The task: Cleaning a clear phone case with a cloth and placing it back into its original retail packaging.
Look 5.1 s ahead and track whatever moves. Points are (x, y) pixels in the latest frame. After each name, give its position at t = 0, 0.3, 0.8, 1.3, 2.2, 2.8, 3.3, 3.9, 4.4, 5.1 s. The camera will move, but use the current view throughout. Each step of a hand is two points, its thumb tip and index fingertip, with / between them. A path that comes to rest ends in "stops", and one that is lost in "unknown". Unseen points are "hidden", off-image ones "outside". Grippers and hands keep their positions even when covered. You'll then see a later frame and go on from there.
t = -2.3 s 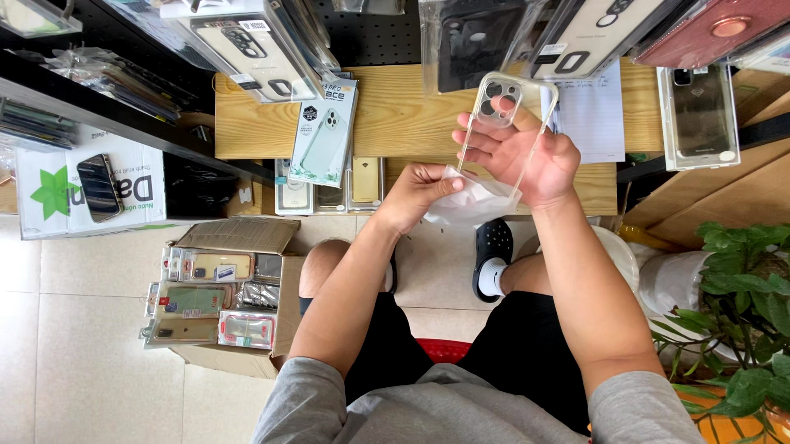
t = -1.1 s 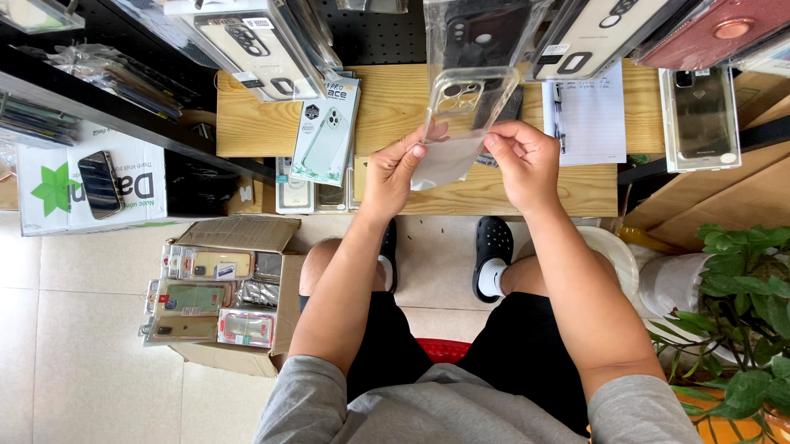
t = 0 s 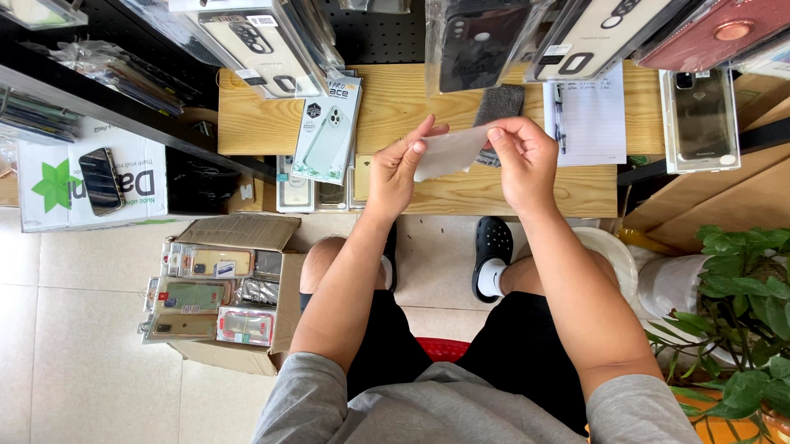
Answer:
frosted plastic sleeve: (449, 152) (439, 165) (453, 164) (456, 178) (448, 184) (439, 188) (439, 219) (450, 230) (441, 227) (463, 180)
white Space retail box: (326, 130) (326, 130) (326, 130) (398, 145) (420, 167) (433, 166) (407, 200) (400, 215) (402, 205) (398, 182)
left hand: (423, 144)/(432, 119) (403, 126)/(417, 116) (361, 145)/(312, 112) (403, 171)/(385, 130) (412, 174)/(393, 125) (419, 181)/(421, 161) (418, 175)/(403, 154) (416, 192)/(413, 160) (413, 188)/(408, 144) (395, 158)/(375, 134)
right hand: (493, 129)/(487, 128) (449, 155)/(453, 133) (459, 149)/(466, 131) (468, 169)/(461, 157) (463, 182)/(466, 177) (463, 191)/(464, 192) (458, 212)/(463, 210) (464, 226)/(461, 228) (454, 228)/(464, 220) (484, 174)/(473, 166)

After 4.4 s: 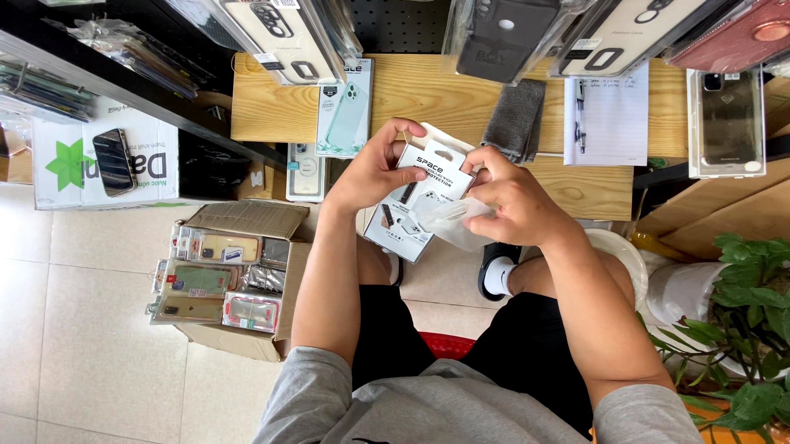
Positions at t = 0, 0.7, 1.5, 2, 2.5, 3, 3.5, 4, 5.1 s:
frosted plastic sleeve: (453, 221) (478, 173) (531, 101) (509, 120) (477, 136) hidden hidden hidden hidden
white Space retail box: (417, 195) (414, 173) (440, 196) (436, 197) (441, 197) (446, 180) (447, 176) (447, 178) (447, 185)
left hand: (427, 179)/(423, 135) (409, 148)/(391, 123) (440, 177)/(438, 145) (442, 177)/(430, 148) (449, 177)/(439, 144) (449, 176)/(441, 143) (451, 176)/(446, 147) (440, 154)/(434, 128) (446, 154)/(446, 139)
right hand: (466, 222)/(477, 215) (500, 168)/(489, 160) (574, 112)/(564, 94) (533, 124)/(541, 100) (488, 144)/(496, 140) (469, 163)/(468, 167) (462, 175)/(467, 166) (476, 157)/(488, 130) (489, 139)/(488, 132)

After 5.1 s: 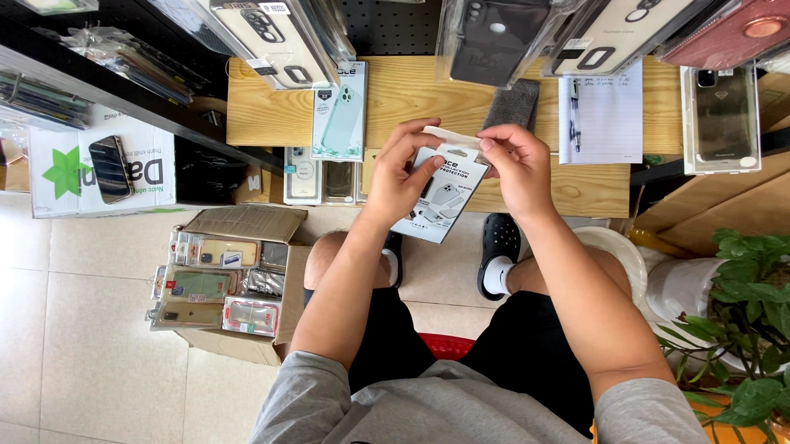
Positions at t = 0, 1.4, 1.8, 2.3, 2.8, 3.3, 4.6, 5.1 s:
white Space retail box: (442, 187) (449, 199) (454, 203) (454, 203) (451, 201) (454, 208) (414, 171) (419, 176)
gray cleaning cloth: (512, 107) (512, 107) (512, 107) (512, 107) (512, 107) (512, 107) (505, 125) (493, 150)
left hand: (441, 157)/(440, 142) (426, 143)/(429, 141) (431, 152)/(427, 154) (431, 168)/(432, 163) (452, 170)/(432, 156) (452, 160)/(427, 159) (383, 168)/(417, 110) (397, 201)/(422, 140)
right hand: (483, 141)/(482, 134) (478, 140)/(469, 137) (483, 142)/(474, 140) (482, 163)/(470, 150) (470, 155)/(472, 148) (453, 162)/(469, 156) (517, 122)/(534, 110) (486, 151)/(496, 133)

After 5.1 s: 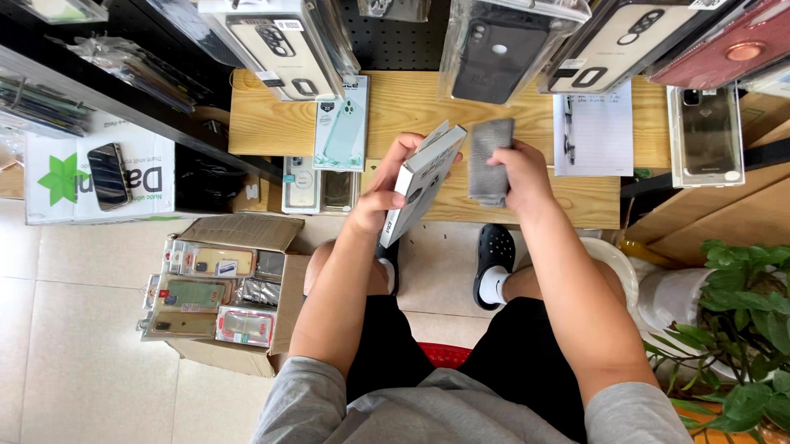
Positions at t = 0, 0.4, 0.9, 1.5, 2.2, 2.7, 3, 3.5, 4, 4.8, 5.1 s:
white Space retail box: (421, 183) (430, 206) (434, 209) (433, 210) (425, 187) (373, 153) (408, 158) (426, 177) (437, 225) (372, 161) (393, 174)
gray cleaning cloth: (490, 160) (482, 165) (485, 163) (486, 169) (455, 165) (436, 214) (474, 175) (453, 174) (459, 156) (416, 236) (468, 191)
left hand: (400, 207)/(424, 148) (443, 200)/(457, 157) (441, 215)/(458, 174) (445, 211)/(458, 171) (395, 150)/(439, 140) (322, 127)/(363, 103) (371, 131)/(387, 121) (407, 150)/(428, 141) (417, 162)/(453, 148) (306, 119)/(352, 95) (334, 128)/(382, 107)
right hand: (483, 161)/(493, 144) (484, 161)/(487, 155) (504, 156)/(486, 158) (497, 162)/(480, 162) (423, 207)/(412, 183) (420, 222)/(423, 225) (479, 161)/(474, 158) (458, 173)/(457, 157) (429, 192)/(423, 161) (404, 258)/(391, 240) (483, 166)/(473, 173)

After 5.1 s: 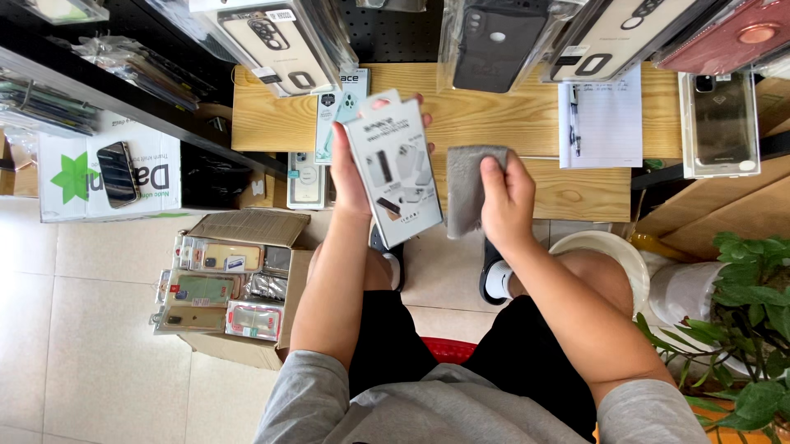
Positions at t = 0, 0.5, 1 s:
white Space retail box: (394, 169) (441, 200) (367, 154)
gray cleaning cloth: (470, 186) (478, 153) (431, 196)
left hand: (334, 124)/(382, 102) (402, 155)/(444, 132) (303, 125)/(344, 89)
right hand: (486, 160)/(476, 167) (475, 142)/(489, 140) (429, 180)/(442, 176)

